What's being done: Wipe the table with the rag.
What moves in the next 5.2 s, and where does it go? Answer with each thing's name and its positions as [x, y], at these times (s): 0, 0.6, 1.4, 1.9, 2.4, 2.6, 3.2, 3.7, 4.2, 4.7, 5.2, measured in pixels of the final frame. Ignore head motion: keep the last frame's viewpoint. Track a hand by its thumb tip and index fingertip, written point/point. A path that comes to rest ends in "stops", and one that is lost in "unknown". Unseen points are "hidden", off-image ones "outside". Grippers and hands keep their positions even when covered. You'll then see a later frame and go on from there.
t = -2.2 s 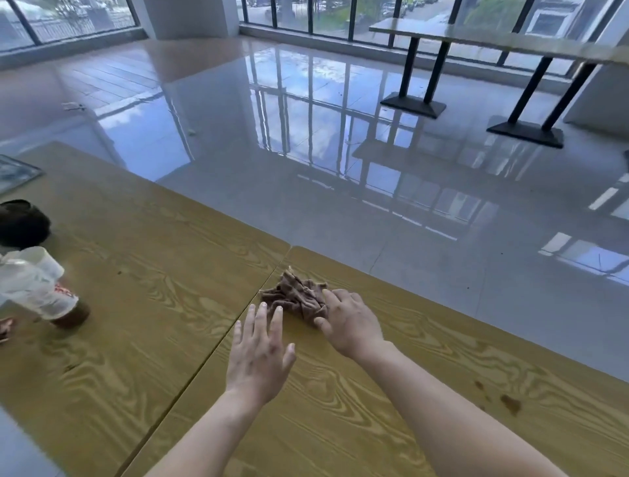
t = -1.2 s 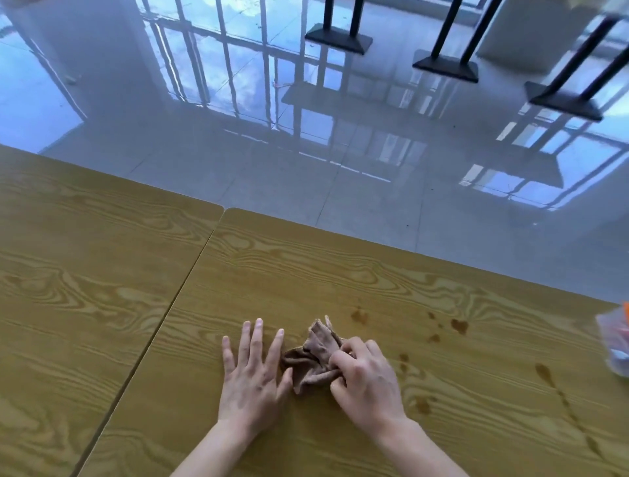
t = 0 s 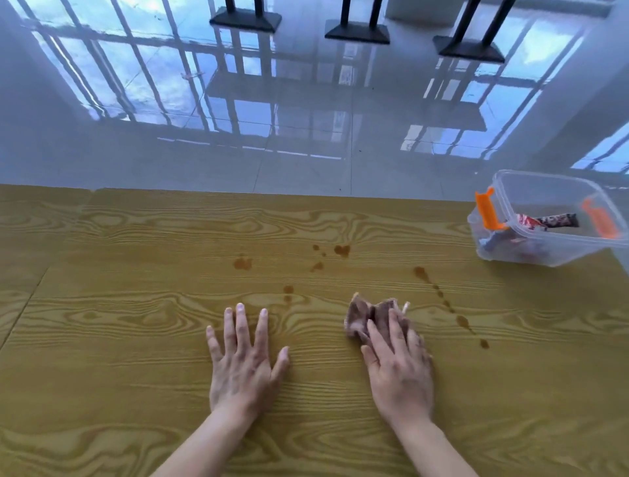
brown rag: [375, 321] [459, 360] [416, 339] [430, 332] [433, 306] [428, 257] [349, 337] [358, 305] [374, 291] [394, 261] [372, 248]
left hand: [283, 350]/[260, 315] [286, 347]/[260, 311] [287, 348]/[263, 309] [286, 349]/[262, 312] [285, 350]/[261, 315] [285, 349]/[261, 314] [286, 349]/[263, 315] [285, 350]/[263, 314] [285, 353]/[262, 317] [285, 352]/[263, 317] [238, 332]/[213, 300]
right hand: [367, 348]/[374, 324] [460, 387]/[465, 362] [414, 371]/[411, 338] [431, 360]/[427, 331] [435, 331]/[432, 309] [418, 271]/[421, 255] [353, 373]/[346, 337] [368, 327]/[358, 303] [385, 314]/[378, 292] [395, 281]/[399, 263] [370, 263]/[376, 247]

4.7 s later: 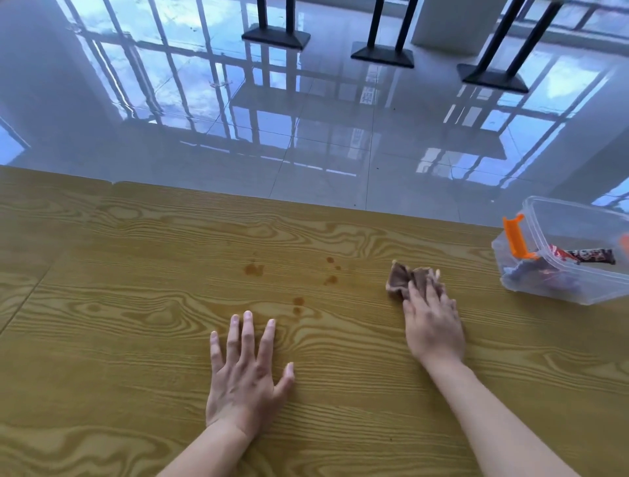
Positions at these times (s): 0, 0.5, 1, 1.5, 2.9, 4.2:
brown rag: [413, 281] [391, 265] [351, 267] [343, 241] [293, 321] [253, 252]
left hand: [290, 368]/[270, 327] [242, 341]/[220, 304] [240, 342]/[219, 307] [240, 341]/[219, 306] [239, 343]/[219, 310] [229, 341]/[218, 313]
right hand: [412, 302]/[417, 284] [386, 281]/[393, 265] [347, 288]/[347, 268] [336, 258]/[335, 241] [294, 355]/[286, 322] [249, 274]/[251, 251]

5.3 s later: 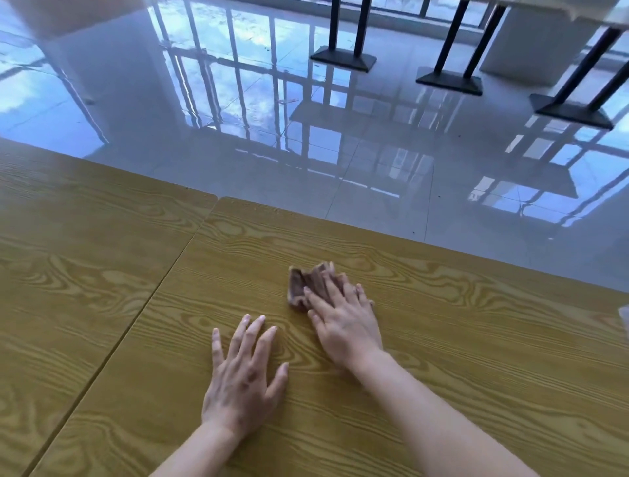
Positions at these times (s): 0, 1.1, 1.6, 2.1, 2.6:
brown rag: [314, 286] [273, 323] [235, 260] [227, 244] [228, 238]
left hand: [285, 365]/[274, 331] [275, 356]/[279, 323] [233, 286]/[233, 261] [229, 265]/[228, 243] [254, 254]/[246, 223]
right hand: [311, 306]/[308, 283] [298, 356]/[288, 329] [261, 270]/[245, 254] [255, 252]/[241, 237] [268, 260]/[269, 228]

